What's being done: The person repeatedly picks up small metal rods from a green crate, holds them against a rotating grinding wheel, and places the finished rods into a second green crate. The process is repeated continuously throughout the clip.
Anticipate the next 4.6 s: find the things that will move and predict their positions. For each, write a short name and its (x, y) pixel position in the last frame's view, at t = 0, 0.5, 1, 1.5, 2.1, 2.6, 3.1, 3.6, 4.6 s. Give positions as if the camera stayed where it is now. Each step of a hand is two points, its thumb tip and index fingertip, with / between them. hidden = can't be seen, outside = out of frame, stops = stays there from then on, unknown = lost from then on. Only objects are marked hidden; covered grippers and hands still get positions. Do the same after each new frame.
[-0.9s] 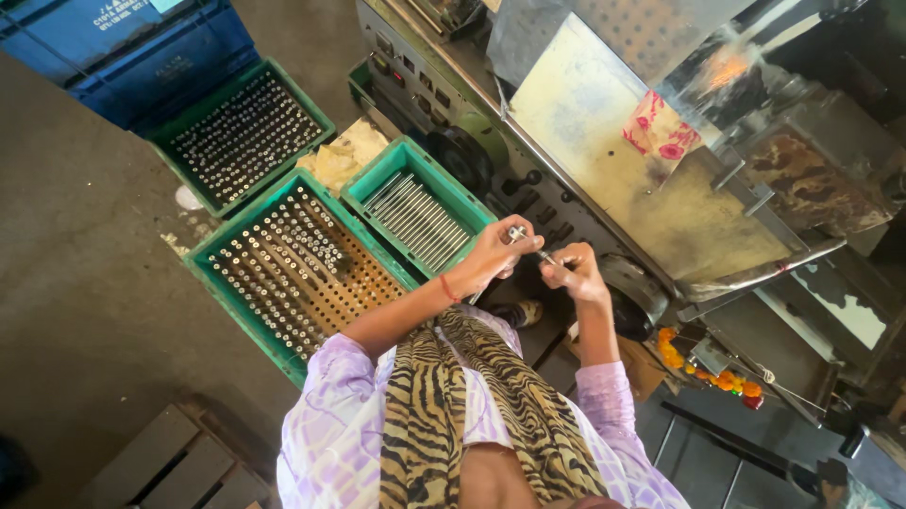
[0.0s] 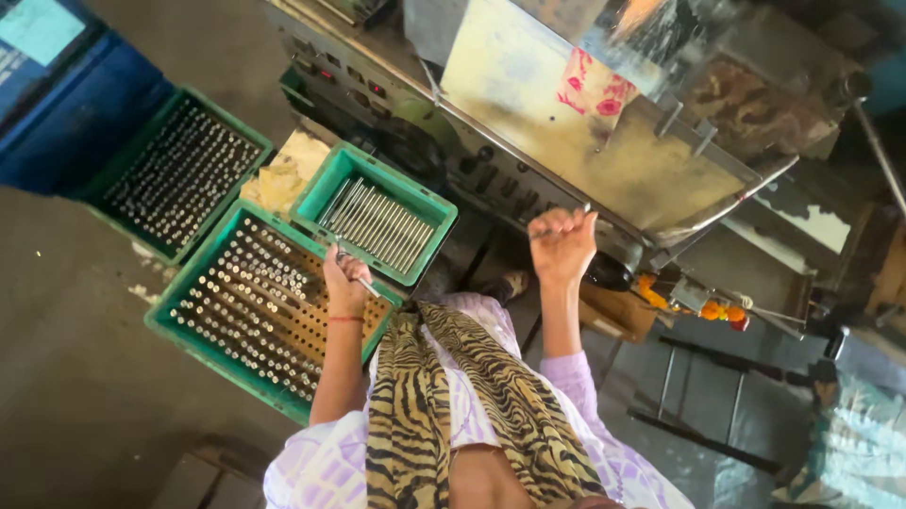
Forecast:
metal rod with clamp: (360, 279) (434, 210) (648, 117) (664, 57) (649, 33) (648, 29) (648, 22) (665, 10) outside
long steel lever: (881, 156) (881, 156) (881, 156) (866, 171) (860, 177) stops
small metal key tool: (582, 212) (657, 173) (842, 186) hidden hidden hidden hidden hidden hidden
left hand: (332, 233)/(337, 259) (425, 157)/(424, 175) (637, 45)/(657, 55) outside outside outside outside outside outside
right hand: (595, 212)/(576, 225) (674, 178)/(654, 186) (845, 187)/(822, 185) outside outside/(893, 227) outside/(896, 228) outside/(891, 231) outside/(900, 227) outside/(902, 224)

